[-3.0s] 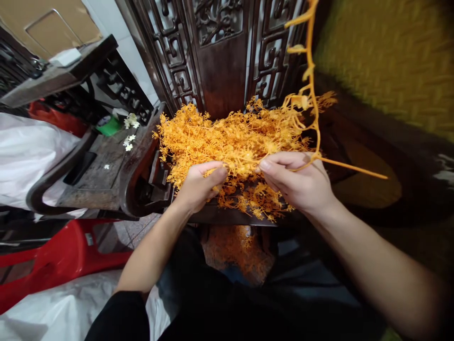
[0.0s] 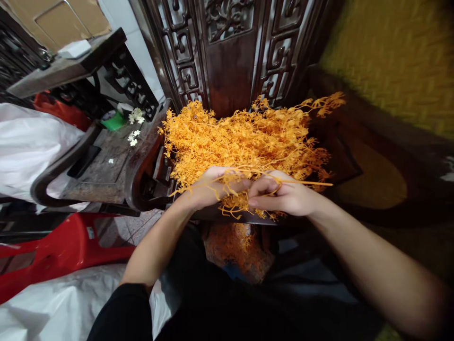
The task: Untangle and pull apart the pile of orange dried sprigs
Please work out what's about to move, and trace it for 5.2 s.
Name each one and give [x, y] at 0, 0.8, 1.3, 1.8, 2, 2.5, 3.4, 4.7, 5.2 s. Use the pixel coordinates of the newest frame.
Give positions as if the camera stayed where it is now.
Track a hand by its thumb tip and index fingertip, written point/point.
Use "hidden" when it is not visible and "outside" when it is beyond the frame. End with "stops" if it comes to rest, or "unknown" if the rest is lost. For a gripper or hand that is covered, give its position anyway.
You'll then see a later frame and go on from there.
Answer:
orange dried sprig with long stem: [252, 186] [270, 176] [239, 181] [242, 187] [245, 187] [248, 196] [231, 199] [285, 178] [230, 190]
left hand: [256, 184]/[238, 192] [235, 177]/[241, 174] [246, 175]/[233, 180] [182, 134]/[179, 145] [220, 160]/[208, 166] [235, 171]/[233, 177] [243, 167]/[242, 163] [233, 172]/[236, 168] [248, 166]/[240, 170]
right hand: [245, 204]/[252, 211] [256, 198]/[266, 205] [239, 187]/[267, 194] [252, 193]/[277, 201] [255, 194]/[269, 201] [255, 195]/[260, 202] [235, 187]/[234, 185] [253, 171]/[256, 181] [234, 183]/[231, 187]

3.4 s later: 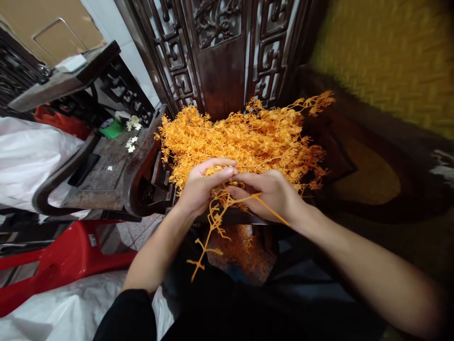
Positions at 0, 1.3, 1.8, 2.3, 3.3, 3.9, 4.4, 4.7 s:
orange dried sprig with long stem: [226, 201] [276, 178] [224, 192] [230, 195] [292, 127] [284, 122] [274, 115] [284, 113]
left hand: [235, 170]/[234, 165] [226, 175]/[230, 170] [241, 168]/[234, 172] [239, 162]/[230, 168] [192, 156]/[197, 151] unknown
right hand: [229, 189]/[229, 187] [245, 173]/[249, 182] [228, 185]/[226, 189] [232, 187]/[234, 198] [262, 145]/[256, 152] unknown

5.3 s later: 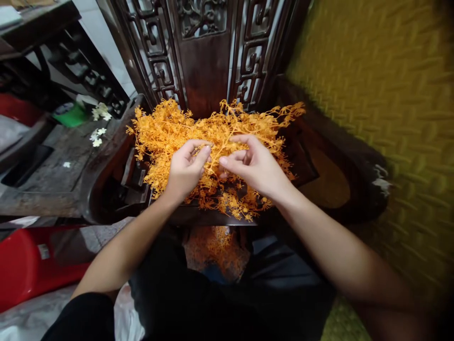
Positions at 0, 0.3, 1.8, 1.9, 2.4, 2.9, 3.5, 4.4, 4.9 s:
orange dried sprig with long stem: [226, 144] [227, 141] [225, 154] [224, 139] [243, 147] [235, 139] [230, 148] [238, 155] [266, 147]
left hand: [213, 147]/[212, 148] [212, 158]/[213, 154] [215, 168]/[222, 167] [207, 166]/[214, 163] [204, 166]/[203, 162] [226, 155]/[219, 168] [215, 148]/[209, 157] [208, 139]/[197, 152] [185, 126]/[188, 153]
right hand: [218, 160]/[228, 142] [223, 161]/[228, 142] [220, 170]/[222, 179] [226, 167]/[229, 175] [236, 140]/[234, 152] [222, 155]/[220, 145] [207, 176]/[217, 168] [201, 200]/[226, 206] [233, 150]/[232, 168]

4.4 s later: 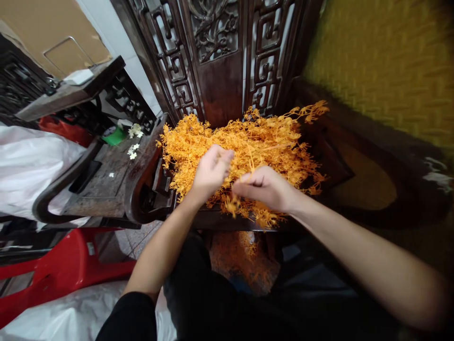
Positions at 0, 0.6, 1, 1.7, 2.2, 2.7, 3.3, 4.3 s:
orange dried sprig with long stem: [259, 156] [286, 147] [281, 141] [367, 86] [243, 154] [321, 135] [302, 143] [304, 125]
left hand: [230, 144]/[220, 157] [209, 135]/[212, 158] [241, 159]/[240, 161] [260, 183]/[255, 172] [247, 163]/[247, 174] [234, 158]/[236, 164] [250, 175]/[250, 177] [212, 165]/[207, 169]
right hand: [228, 197]/[251, 205] [254, 152]/[254, 169] [263, 141]/[248, 136] [296, 83]/[255, 90] [237, 151]/[231, 154] [262, 148]/[260, 162] [256, 162]/[248, 159] [279, 158]/[267, 152]

